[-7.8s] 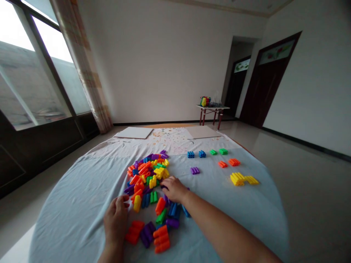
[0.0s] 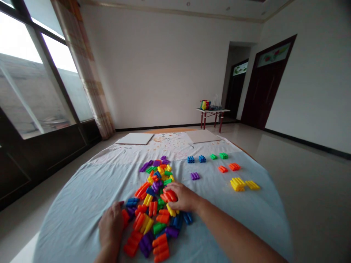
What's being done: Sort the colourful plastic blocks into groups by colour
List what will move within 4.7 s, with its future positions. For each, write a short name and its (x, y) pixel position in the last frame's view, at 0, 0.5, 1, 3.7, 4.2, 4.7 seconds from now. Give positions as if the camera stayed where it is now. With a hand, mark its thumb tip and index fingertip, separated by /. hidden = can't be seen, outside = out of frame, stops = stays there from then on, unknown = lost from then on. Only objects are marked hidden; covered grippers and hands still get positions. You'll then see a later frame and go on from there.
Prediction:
orange-red plastic block: (171, 195) (190, 198) (185, 199) (182, 206) stops
right hand: (169, 206)/(164, 192) (199, 205)/(186, 193) (190, 208)/(183, 192) (226, 172)/(214, 164) (222, 170)/(213, 165) (200, 179)/(191, 171)

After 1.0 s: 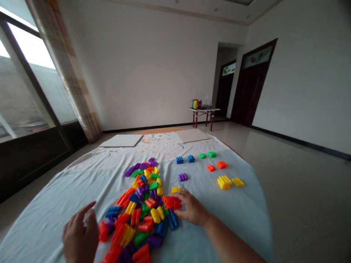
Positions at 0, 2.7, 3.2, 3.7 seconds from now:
orange-red plastic block: (172, 202) (170, 210) stops
right hand: (176, 213)/(169, 196) (215, 171)/(203, 163) (211, 169)/(203, 165) (187, 180)/(178, 172)

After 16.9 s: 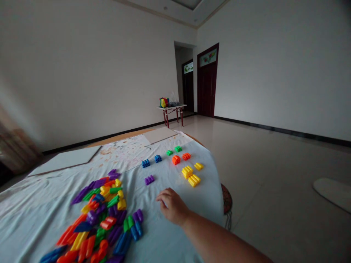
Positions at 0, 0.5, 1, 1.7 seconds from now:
pile of colourful plastic blocks: (103, 217) (103, 217) (103, 217) (95, 243)
right hand: (162, 204)/(155, 203) (164, 205)/(156, 205) (112, 223)/(108, 218) (103, 250)/(104, 234)

